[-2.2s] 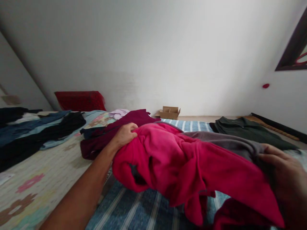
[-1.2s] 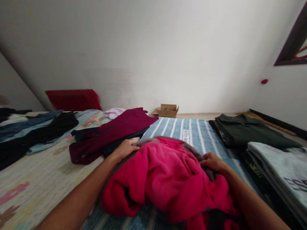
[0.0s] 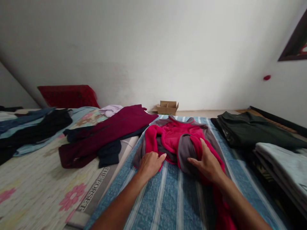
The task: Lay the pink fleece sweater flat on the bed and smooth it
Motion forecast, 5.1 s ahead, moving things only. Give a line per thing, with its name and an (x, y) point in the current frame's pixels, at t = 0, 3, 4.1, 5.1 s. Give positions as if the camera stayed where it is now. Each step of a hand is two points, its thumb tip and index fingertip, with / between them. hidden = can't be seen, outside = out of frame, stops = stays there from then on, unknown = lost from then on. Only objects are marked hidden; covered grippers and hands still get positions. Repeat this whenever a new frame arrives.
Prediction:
pink fleece sweater with gray trim: (177, 142) (173, 173) (181, 171) (181, 172)
left hand: (166, 155)/(159, 167) (147, 180)/(148, 172) (142, 159)/(140, 160) (142, 161)/(139, 161)
right hand: (190, 157)/(199, 138) (247, 121)/(247, 124) (220, 192)/(213, 182) (235, 186)/(237, 181)

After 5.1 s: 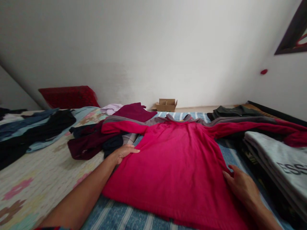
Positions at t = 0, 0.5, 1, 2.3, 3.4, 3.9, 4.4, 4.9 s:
left hand: (142, 152)/(139, 152) (154, 131)/(150, 129) (149, 136)/(145, 135) (128, 167)/(126, 163) (202, 203)/(198, 179) (202, 203)/(198, 179) (205, 215)/(197, 180) (196, 188)/(195, 170)
right hand: (225, 170)/(228, 167) (226, 169)/(225, 174) (228, 172)/(234, 182) (244, 201)/(249, 196) (237, 214)/(236, 225) outside unknown

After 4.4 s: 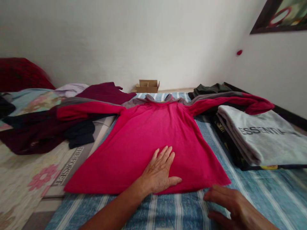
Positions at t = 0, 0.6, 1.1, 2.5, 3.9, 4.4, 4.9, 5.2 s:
pink fleece sweater with gray trim: (154, 141) (154, 141) (154, 136) (153, 135) (156, 130) (155, 131) stops
left hand: (180, 180)/(175, 154) (173, 161)/(172, 147) (174, 118)/(169, 113) (159, 103)/(159, 107) (140, 92)/(138, 92) (132, 98)/(133, 97) (134, 102)/(135, 101) (134, 103)/(135, 103)

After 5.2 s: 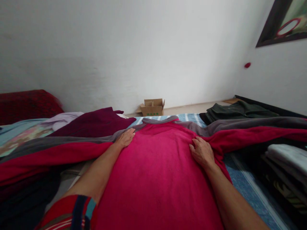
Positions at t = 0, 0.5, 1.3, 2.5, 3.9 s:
left hand: (135, 133)/(137, 131) (154, 132)/(157, 132) (177, 130)/(173, 125) (182, 133)/(180, 128) (167, 128)/(162, 124)
right hand: (191, 145)/(192, 143) (191, 144)/(192, 145) (192, 131)/(192, 129) (179, 122)/(184, 125) (173, 130)/(174, 124)

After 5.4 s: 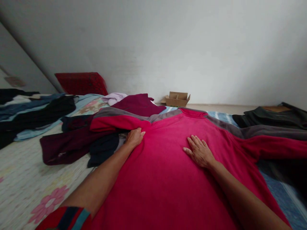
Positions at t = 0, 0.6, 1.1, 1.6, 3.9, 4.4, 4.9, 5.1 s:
pink fleece sweater with gray trim: (177, 163) (181, 161) (181, 161) (180, 161) (187, 165) (185, 165) (186, 163) (186, 163)
left hand: (145, 132)/(142, 132) (162, 125)/(162, 124) (168, 119)/(167, 117) (162, 124)/(160, 126) (152, 160)/(152, 147) (164, 168)/(160, 152) stops

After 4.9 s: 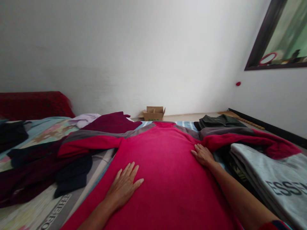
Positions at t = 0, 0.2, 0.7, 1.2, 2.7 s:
pink fleece sweater with gray trim: (161, 171) (161, 171) (161, 175) (162, 178) (159, 166)
left hand: (141, 180)/(137, 167) (141, 180)/(137, 167) (143, 182)/(138, 168) (142, 181)/(133, 168) (184, 158)/(182, 152)
right hand: (191, 151)/(194, 146) (192, 151)/(195, 145) (193, 152)/(196, 147) (194, 152)/(198, 150) (210, 136)/(212, 137)

